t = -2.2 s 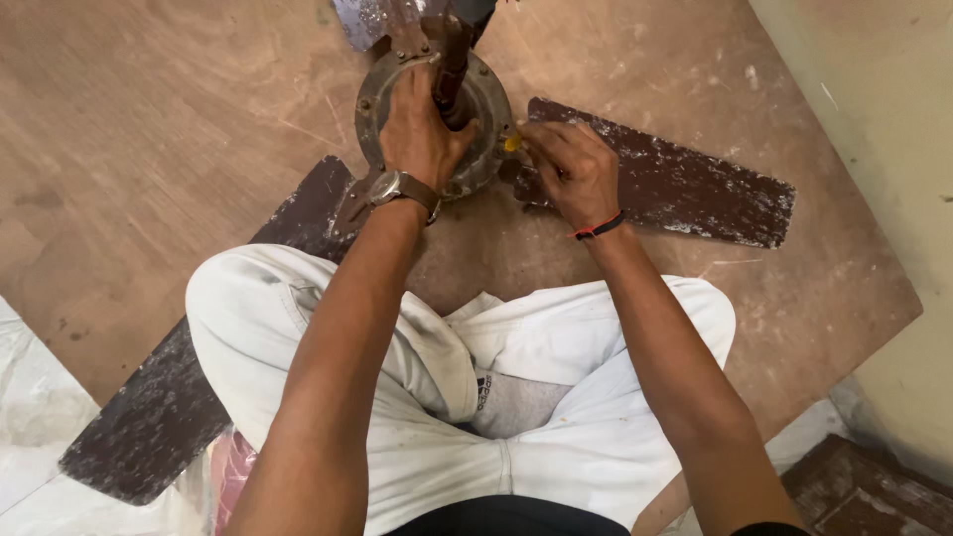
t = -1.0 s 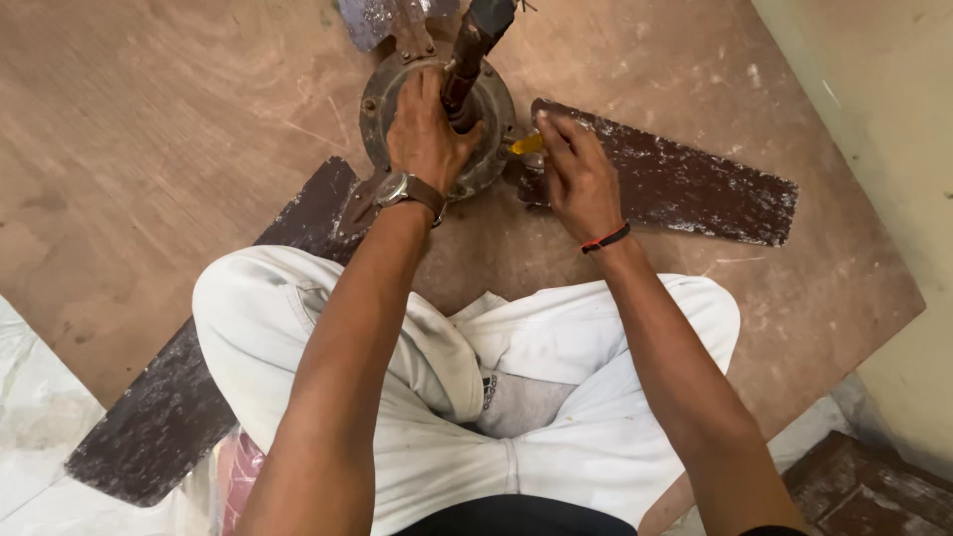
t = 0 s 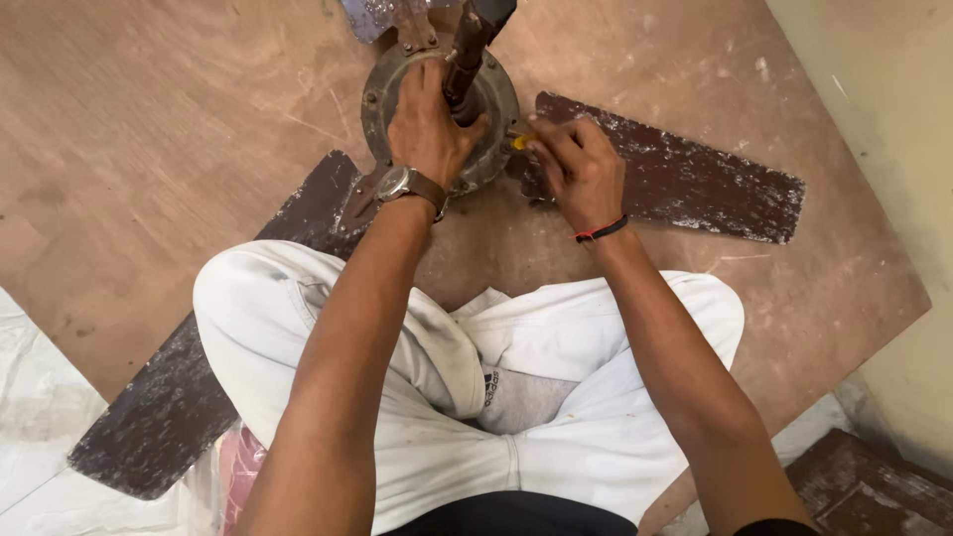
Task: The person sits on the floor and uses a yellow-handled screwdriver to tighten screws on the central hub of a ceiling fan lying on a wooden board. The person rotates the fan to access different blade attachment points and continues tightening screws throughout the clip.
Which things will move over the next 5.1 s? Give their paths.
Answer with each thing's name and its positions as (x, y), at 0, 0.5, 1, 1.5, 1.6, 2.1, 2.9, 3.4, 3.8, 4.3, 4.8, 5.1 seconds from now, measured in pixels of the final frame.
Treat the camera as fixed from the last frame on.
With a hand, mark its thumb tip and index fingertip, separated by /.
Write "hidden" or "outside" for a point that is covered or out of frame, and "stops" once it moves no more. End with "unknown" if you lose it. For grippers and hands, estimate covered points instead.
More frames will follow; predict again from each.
yellow-handled screwdriver: (520, 143) (522, 147) (545, 133) (541, 181) (540, 189) (537, 226) (549, 133) hidden hidden hidden hidden (565, 167)
right hand: (533, 143)/(534, 112) (520, 142)/(560, 157) (559, 129)/(566, 118) (539, 227)/(533, 212) (541, 222)/(534, 209) (514, 214)/(513, 201) (529, 128)/(531, 116) (516, 136)/(521, 124) (512, 120)/(523, 112) (506, 123)/(535, 125) (521, 126)/(527, 117) (550, 124)/(552, 110)

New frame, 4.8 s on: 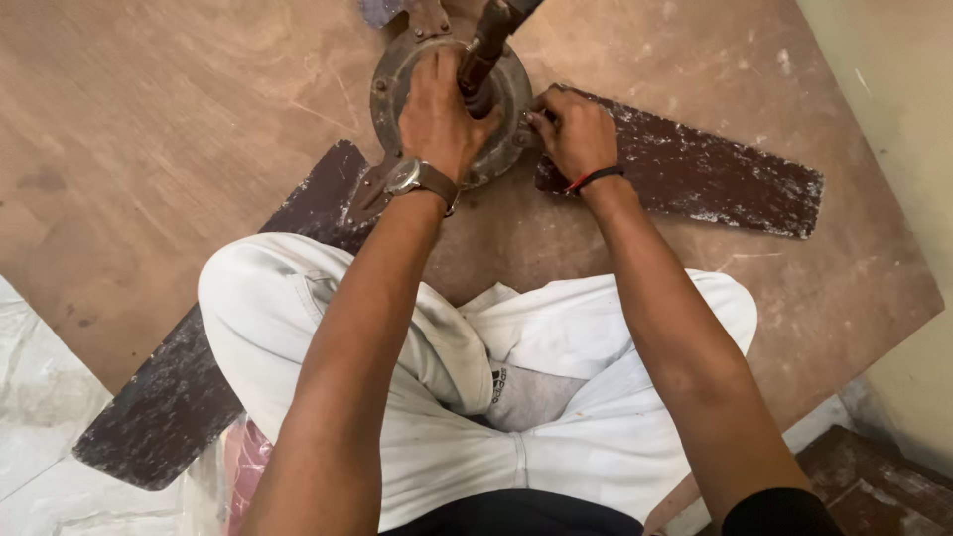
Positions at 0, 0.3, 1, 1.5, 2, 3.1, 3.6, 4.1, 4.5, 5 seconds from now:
yellow-handled screwdriver: hidden (575, 162) (558, 158) (561, 104) (560, 107) (547, 105) (545, 108) (550, 102) stops
right hand: (532, 118)/(539, 109) (562, 117)/(565, 103) (572, 158)/(589, 126) (573, 99)/(587, 59) (566, 108)/(576, 67) (561, 108)/(557, 73) (559, 100)/(556, 74) (566, 95)/(565, 66) (568, 100)/(569, 67) (584, 101)/(571, 65)

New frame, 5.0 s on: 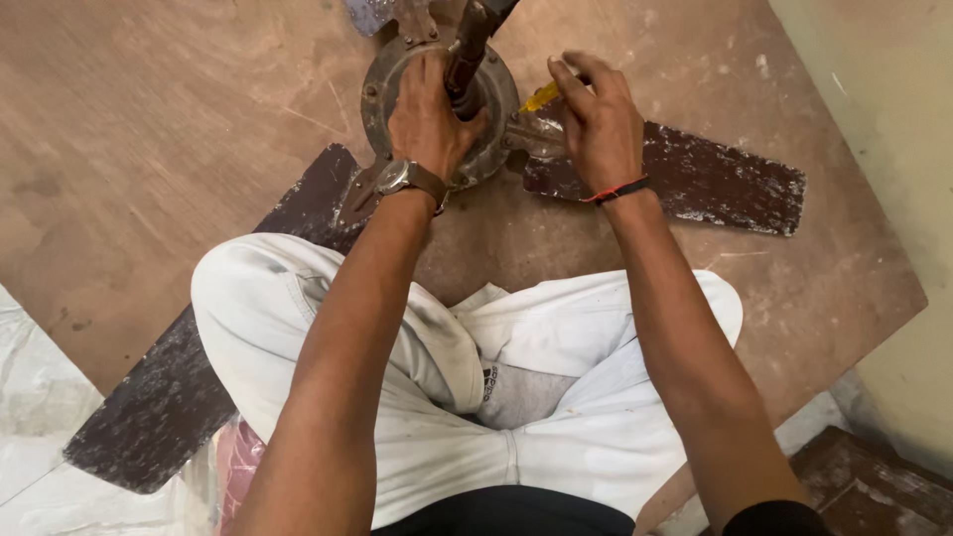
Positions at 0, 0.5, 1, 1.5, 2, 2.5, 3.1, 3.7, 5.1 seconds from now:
yellow-handled screwdriver: (541, 98) (532, 112) (534, 109) (530, 108) (530, 102) (537, 99) (531, 102) (529, 107) (524, 108)
right hand: (567, 98)/(554, 62) (536, 79)/(570, 124) (542, 66)/(551, 88) (535, 93)/(556, 97) (543, 72)/(558, 45) (556, 92)/(559, 44) (546, 97)/(543, 68) (541, 96)/(545, 71) (536, 104)/(523, 62)

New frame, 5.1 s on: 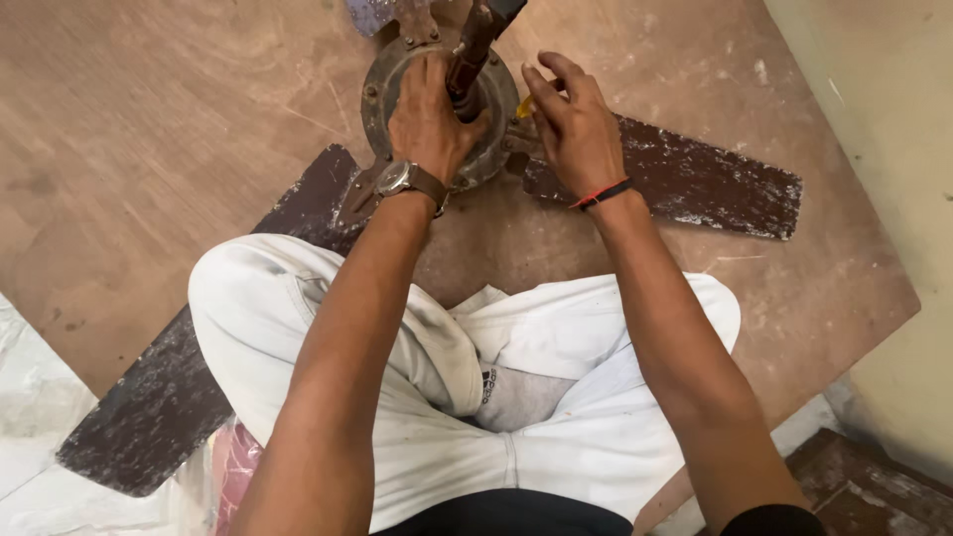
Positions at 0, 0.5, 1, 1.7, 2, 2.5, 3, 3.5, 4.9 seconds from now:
yellow-handled screwdriver: (526, 109) (526, 111) (528, 110) (537, 112) (529, 104) (534, 110) (525, 112) (519, 140) (521, 140)
right hand: (538, 105)/(526, 63) (537, 112)/(534, 67) (532, 103)/(549, 91) (535, 99)/(557, 97) (514, 89)/(552, 95) (530, 110)/(540, 96) (542, 105)/(546, 95) (543, 141)/(537, 129) (526, 134)/(546, 121)

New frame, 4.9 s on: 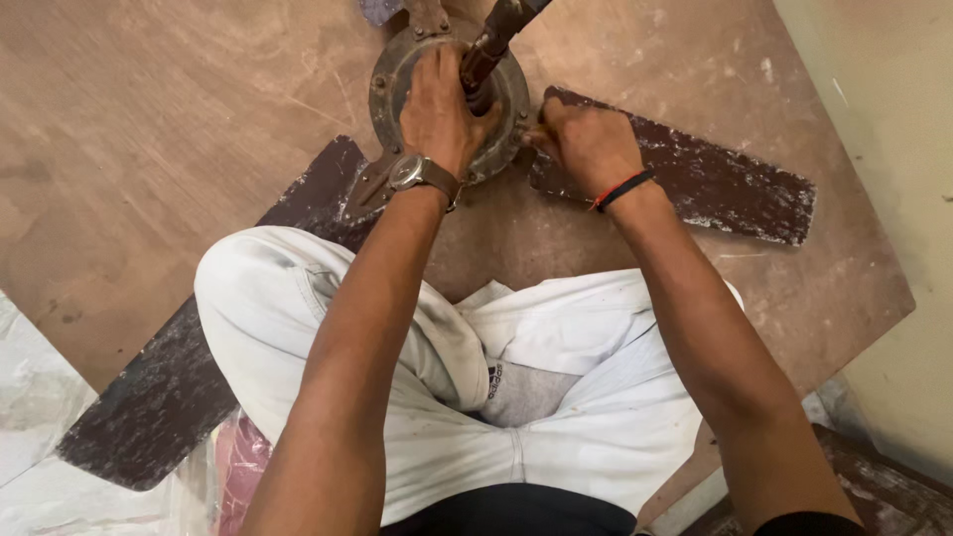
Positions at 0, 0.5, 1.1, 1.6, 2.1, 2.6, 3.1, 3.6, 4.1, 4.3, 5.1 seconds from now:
yellow-handled screwdriver: (532, 137) (527, 130) (528, 134) (533, 218) (493, 283) (493, 283) (493, 283) (493, 283) (493, 277) (495, 274) (503, 262)
brown three-blade ceiling fan: (450, 106) (447, 103) (449, 104) (460, 93) (463, 113) (451, 116) (469, 83) (466, 80) (471, 73) stops
left hand: (495, 105)/(464, 47) (493, 100)/(465, 47) (494, 106)/(467, 50) (491, 124)/(455, 37) (198, 189)/(150, 160) (234, 373)/(168, 301) (199, 287)/(145, 180) (201, 237)/(155, 189) (478, 275)/(475, 253) (489, 263)/(494, 250) (484, 243)/(488, 227)
right hand: (535, 131)/(555, 119) (537, 134)/(548, 120) (531, 125)/(554, 114) (546, 228)/(542, 217) (629, 214)/(599, 203) (612, 214)/(603, 209) (600, 211)/(584, 209) (558, 226)/(553, 224) (518, 278)/(518, 270) (490, 286)/(490, 273) (509, 275)/(520, 256)

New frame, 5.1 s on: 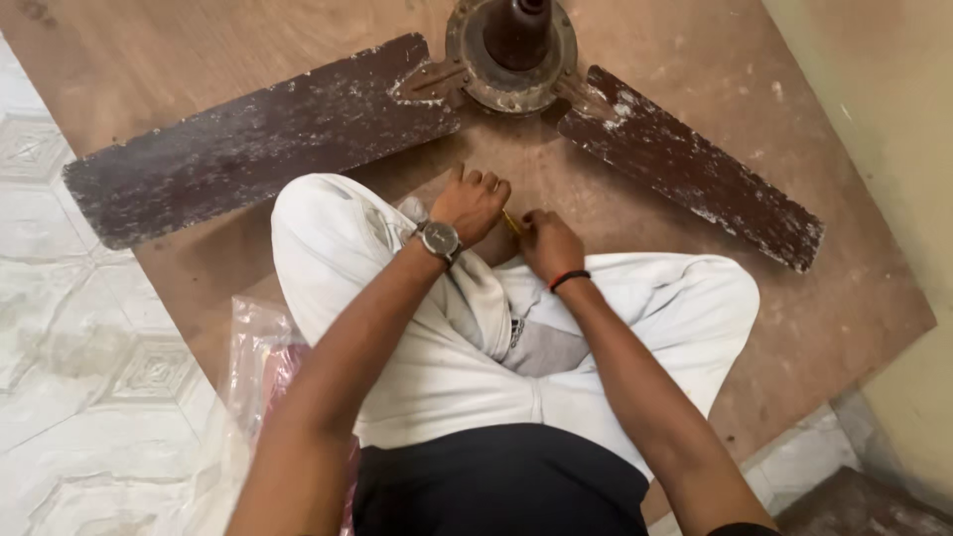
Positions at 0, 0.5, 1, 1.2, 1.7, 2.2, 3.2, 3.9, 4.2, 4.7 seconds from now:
yellow-handled screwdriver: (512, 222) (523, 205) (530, 197) (522, 199) (530, 195) (534, 195) (537, 190) (513, 189) (539, 191) (546, 228)
left hand: (496, 202)/(500, 188) (495, 205)/(495, 204) (494, 199)/(504, 181) (480, 203)/(492, 192) (487, 198)/(499, 188) (488, 199)/(499, 190) (492, 180)/(490, 174) (446, 114)/(473, 120) (397, 117)/(478, 123) (428, 138)/(441, 141)
right hand: (517, 235)/(528, 219) (539, 214)/(537, 199) (547, 199)/(540, 192) (549, 197)/(539, 195) (552, 200)/(544, 190) (557, 200)/(550, 189) (564, 193)/(553, 189) (526, 226)/(523, 210) (535, 220)/(540, 207) (545, 249)/(547, 239)

